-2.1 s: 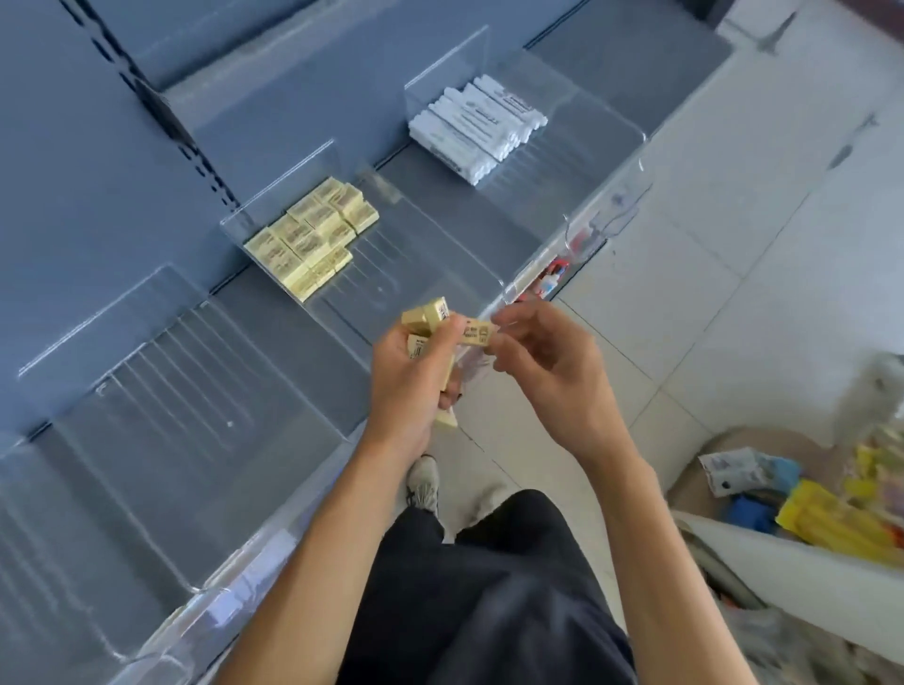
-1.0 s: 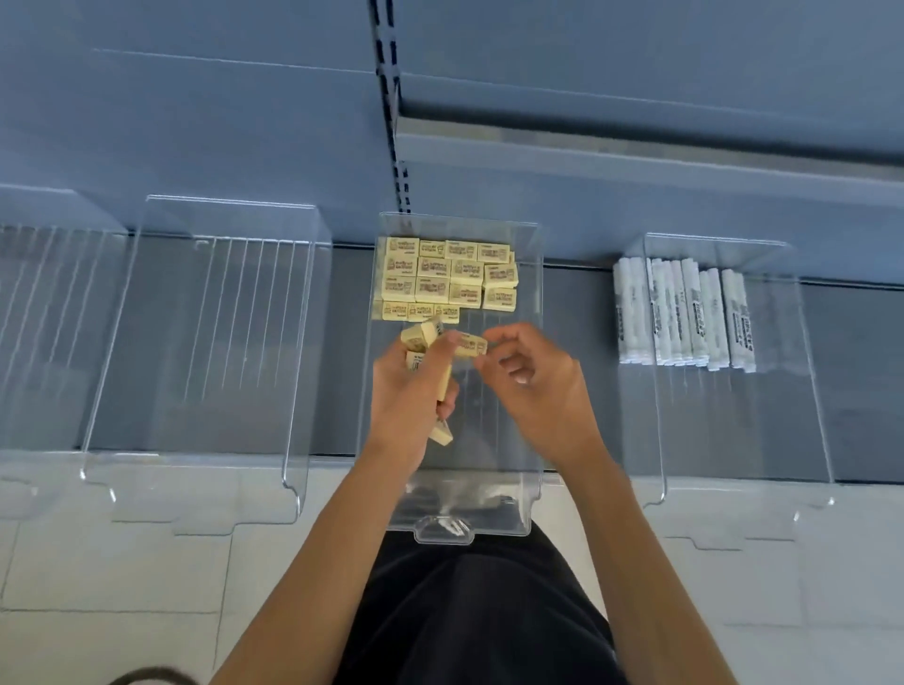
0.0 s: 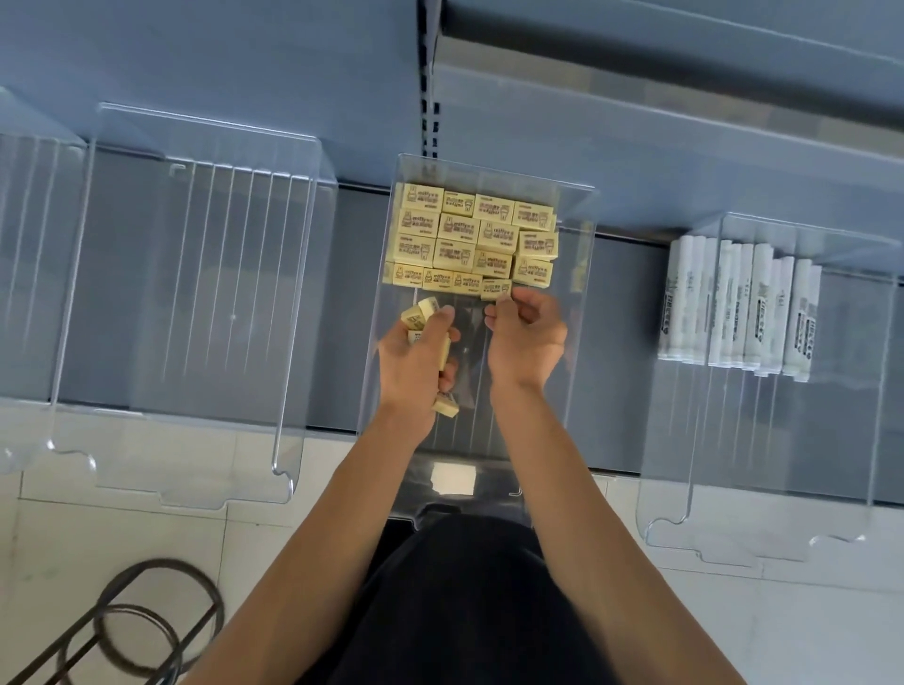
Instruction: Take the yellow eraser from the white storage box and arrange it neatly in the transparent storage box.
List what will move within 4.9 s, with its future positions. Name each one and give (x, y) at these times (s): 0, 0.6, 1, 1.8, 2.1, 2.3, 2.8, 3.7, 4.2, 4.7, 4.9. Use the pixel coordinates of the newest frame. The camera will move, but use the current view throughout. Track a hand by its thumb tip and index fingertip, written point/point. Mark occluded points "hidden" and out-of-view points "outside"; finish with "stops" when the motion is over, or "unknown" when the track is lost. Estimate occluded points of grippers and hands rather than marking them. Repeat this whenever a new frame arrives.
bunch of yellow erasers: (422, 322) (422, 320) (420, 320) (422, 317) (431, 330) (421, 345) (435, 360) (433, 313) (433, 308) stops
yellow eraser: (446, 405) (450, 402) (448, 401) (459, 394) (464, 391) (480, 396) (510, 383) (524, 310) (527, 291) stops
left hand: (447, 311)/(448, 323) (447, 305)/(446, 316) (444, 305)/(445, 314) (448, 300)/(452, 312) (437, 284)/(455, 318) (426, 301)/(427, 314) (467, 355)/(462, 359) (462, 306)/(462, 308) (459, 302)/(459, 306) (459, 298)/(459, 303) (460, 296)/(458, 298)
right hand: (506, 302)/(510, 294) (507, 304)/(516, 299) (504, 308)/(501, 298) (478, 349)/(474, 359) (460, 383)/(471, 396) (493, 385)/(469, 387) (509, 375)/(496, 360) (526, 305)/(512, 302) (518, 314)/(523, 307) (488, 324)/(527, 272) (507, 313)/(502, 276)

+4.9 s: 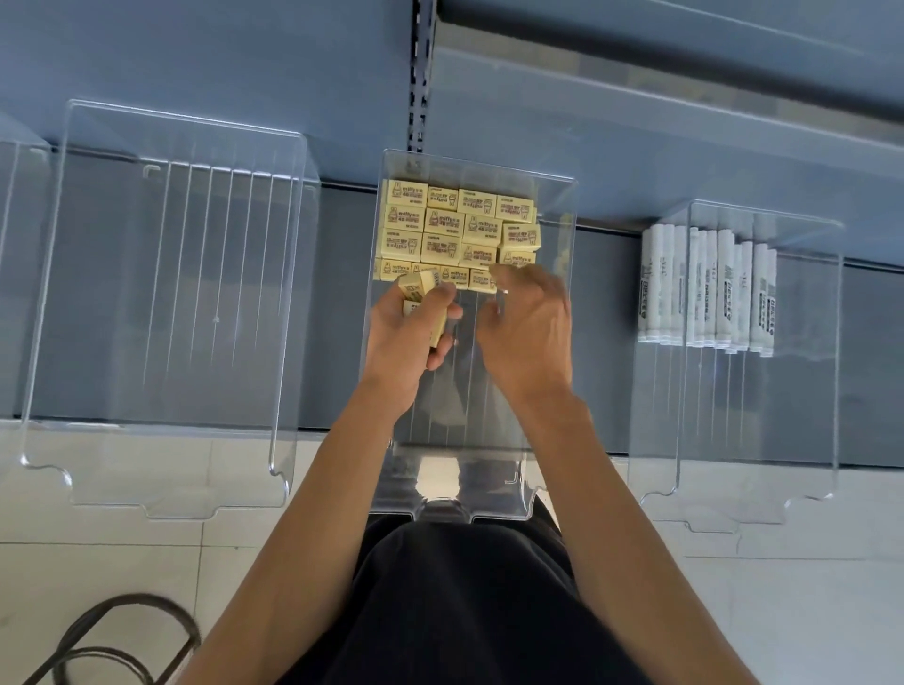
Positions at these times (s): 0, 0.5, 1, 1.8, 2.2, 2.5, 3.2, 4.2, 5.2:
bunch of yellow erasers: (421, 295) (419, 295) (419, 299) (430, 304) (442, 332) (421, 353) (380, 370) (329, 310) (350, 321)
yellow eraser: hidden hidden hidden hidden (473, 322) (463, 334) (429, 356) (400, 276) (391, 281)
left hand: (451, 287)/(449, 288) (448, 284)/(444, 279) (444, 288)/(440, 277) (460, 297)/(455, 289) (486, 332)/(471, 331) (468, 343)/(467, 324) (424, 357)/(426, 340) (360, 271)/(360, 286) (374, 302)/(376, 286)
right hand: (498, 301)/(491, 266) (529, 288)/(525, 262) (523, 300)/(526, 281) (494, 340)/(507, 289) (505, 322)/(478, 328) (475, 323)/(463, 324) (442, 343)/(435, 348) (408, 280)/(415, 272) (410, 313)/(402, 300)

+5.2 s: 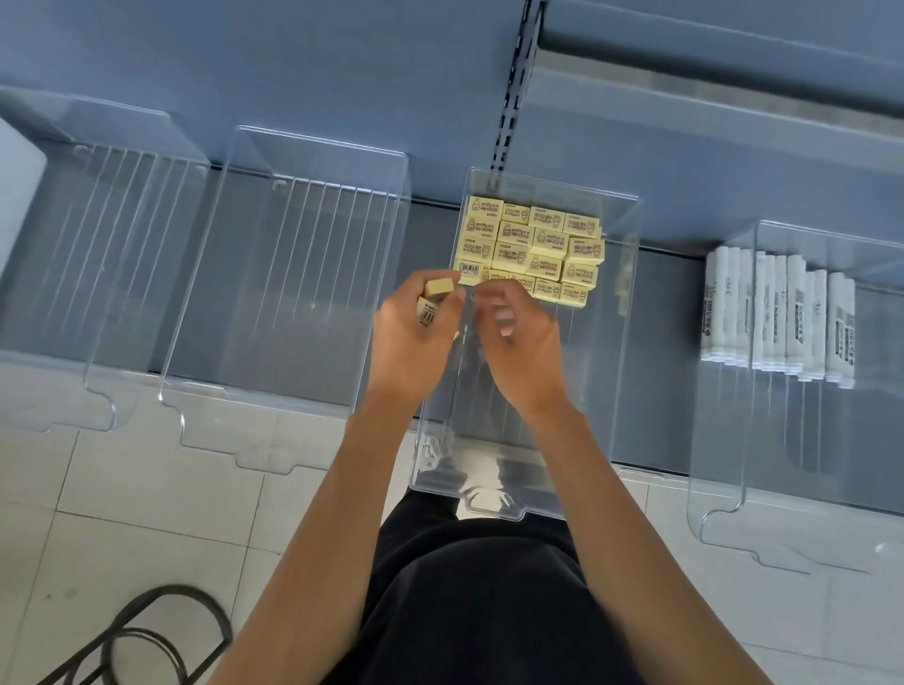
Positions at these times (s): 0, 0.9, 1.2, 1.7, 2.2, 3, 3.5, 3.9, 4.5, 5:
bunch of yellow erasers: (431, 302) (420, 302) (419, 297) (417, 296) (416, 295) (426, 303) (464, 340) (443, 340) (447, 321) (433, 283)
yellow eraser: hidden hidden hidden hidden hidden (437, 286) (493, 317) (507, 315) (502, 297) (510, 275)
left hand: (454, 287)/(456, 274) (440, 288)/(446, 277) (441, 286)/(448, 274) (438, 284)/(446, 272) (438, 282)/(448, 272) (452, 288)/(458, 273) (492, 326)/(495, 271) (481, 321)/(489, 297) (491, 305)/(491, 280) (466, 266)/(474, 261)
right hand: (482, 303)/(476, 291) (483, 275)/(482, 266) (488, 263)/(485, 256) (484, 282)/(483, 267) (486, 274)/(482, 270) (472, 291)/(464, 282) (495, 316)/(494, 306) (516, 325)/(525, 308) (507, 301)/(515, 290) (513, 286)/(522, 276)

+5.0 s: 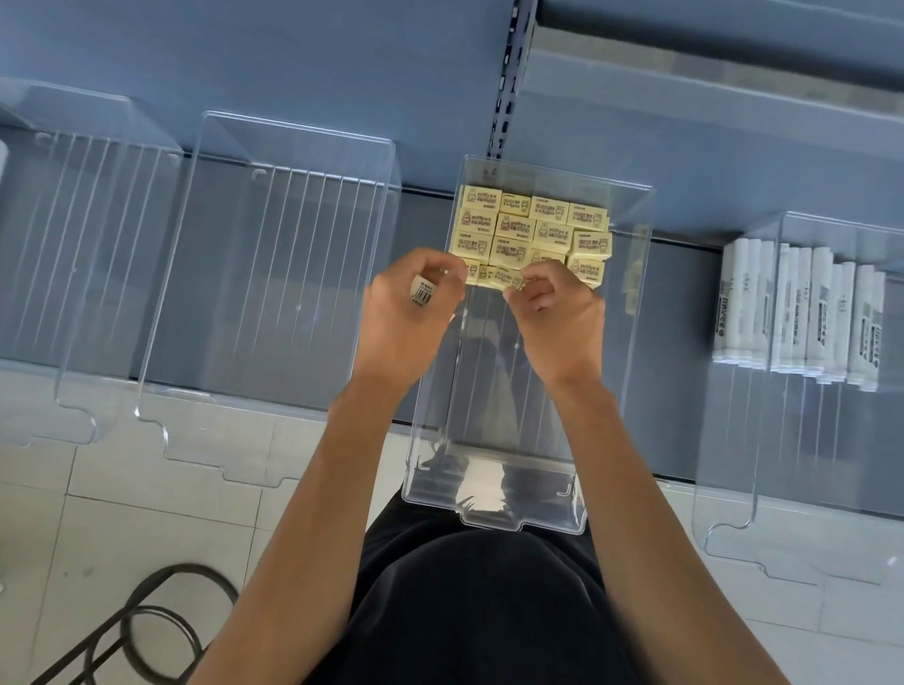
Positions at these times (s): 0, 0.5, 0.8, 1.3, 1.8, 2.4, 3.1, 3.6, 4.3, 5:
bunch of yellow erasers: (422, 291) (417, 288) (421, 293) (416, 289) (415, 287) (440, 308) (445, 348) (474, 361) (456, 329) (488, 300)
yellow eraser: hidden hidden hidden hidden hidden hidden (468, 350) (514, 333) (514, 314) (526, 281)
left hand: (458, 271)/(466, 267) (451, 267)/(456, 277) (449, 272)/(457, 278) (443, 269)/(453, 273) (438, 267)/(451, 272) (419, 250)/(449, 302) (441, 332)/(465, 334) (480, 351)/(492, 342) (495, 315)/(494, 299) (471, 268)/(501, 279)
right hand: (511, 288)/(520, 277) (513, 288)/(509, 282) (519, 292)/(511, 288) (507, 286)/(511, 276) (503, 290)/(504, 284) (504, 300)/(504, 275) (475, 345)/(476, 340) (505, 345)/(501, 312) (514, 333)/(524, 300) (536, 290)/(538, 265)

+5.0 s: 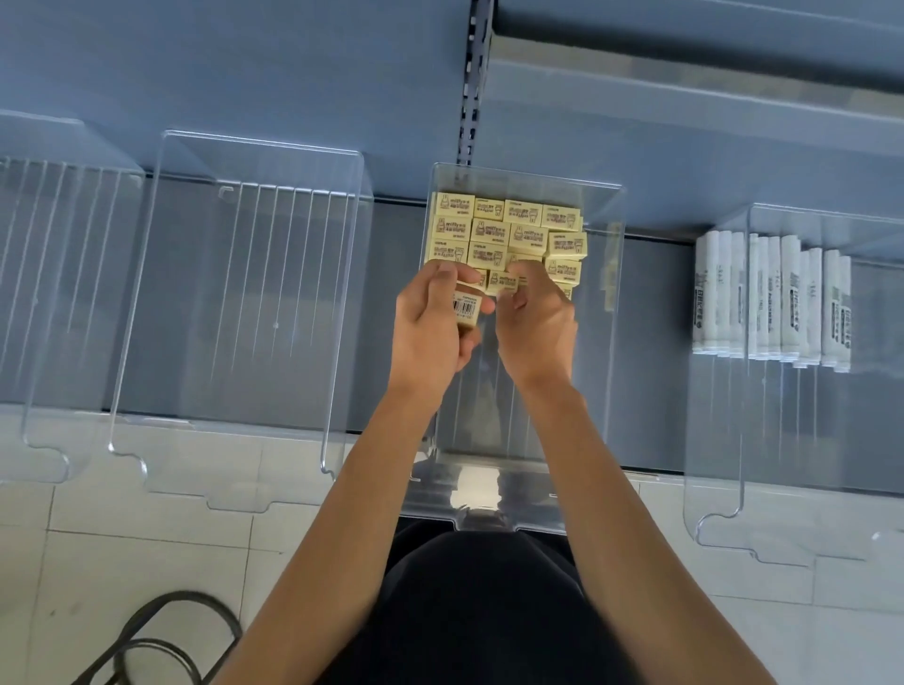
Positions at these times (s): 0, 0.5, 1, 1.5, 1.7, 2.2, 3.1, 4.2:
bunch of yellow erasers: (465, 306) (464, 305) (477, 332) (483, 368) (478, 367) (491, 337) (474, 333) hidden
yellow eraser: hidden hidden (488, 310) (501, 332) (502, 331) (523, 277) (528, 273) (541, 292)
left hand: (446, 275)/(476, 285) (448, 276)/(474, 283) (468, 295)/(475, 290) (482, 319)/(497, 356) (483, 317)/(494, 365) (482, 298)/(501, 295) (459, 317)/(486, 293) (490, 311)/(506, 293)
right hand: (514, 292)/(514, 267) (501, 287)/(517, 274) (493, 325)/(495, 310) (512, 336)/(517, 320) (496, 347)/(509, 314) (521, 284)/(529, 273) (532, 269)/(534, 256) (497, 337)/(507, 323)

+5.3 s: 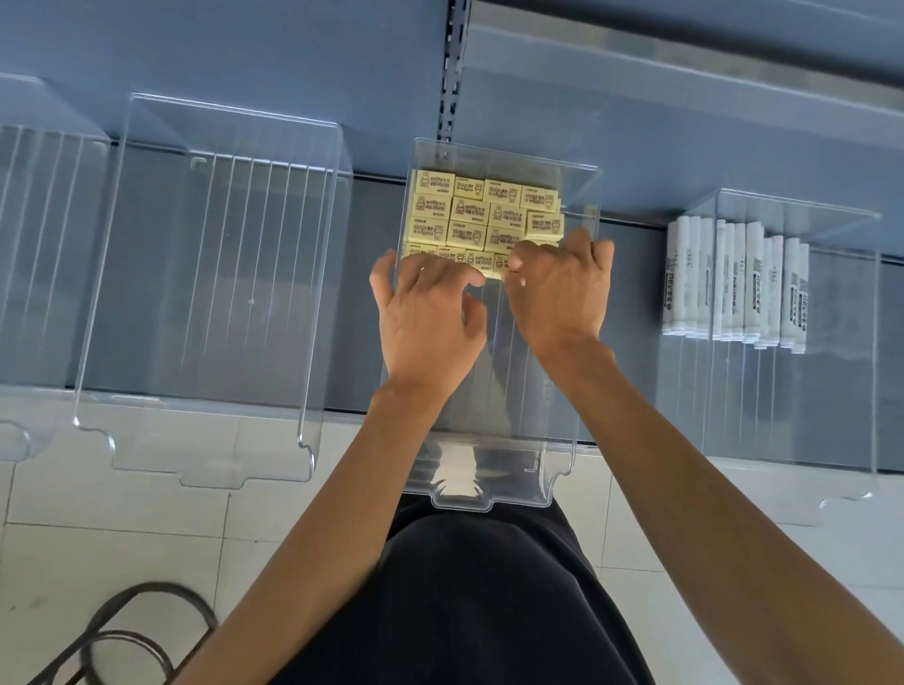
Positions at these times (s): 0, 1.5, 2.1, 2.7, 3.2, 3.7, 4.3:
left hand: (461, 298)/(475, 288) outside outside outside outside outside outside
right hand: (528, 283)/(524, 287) outside outside outside outside outside outside

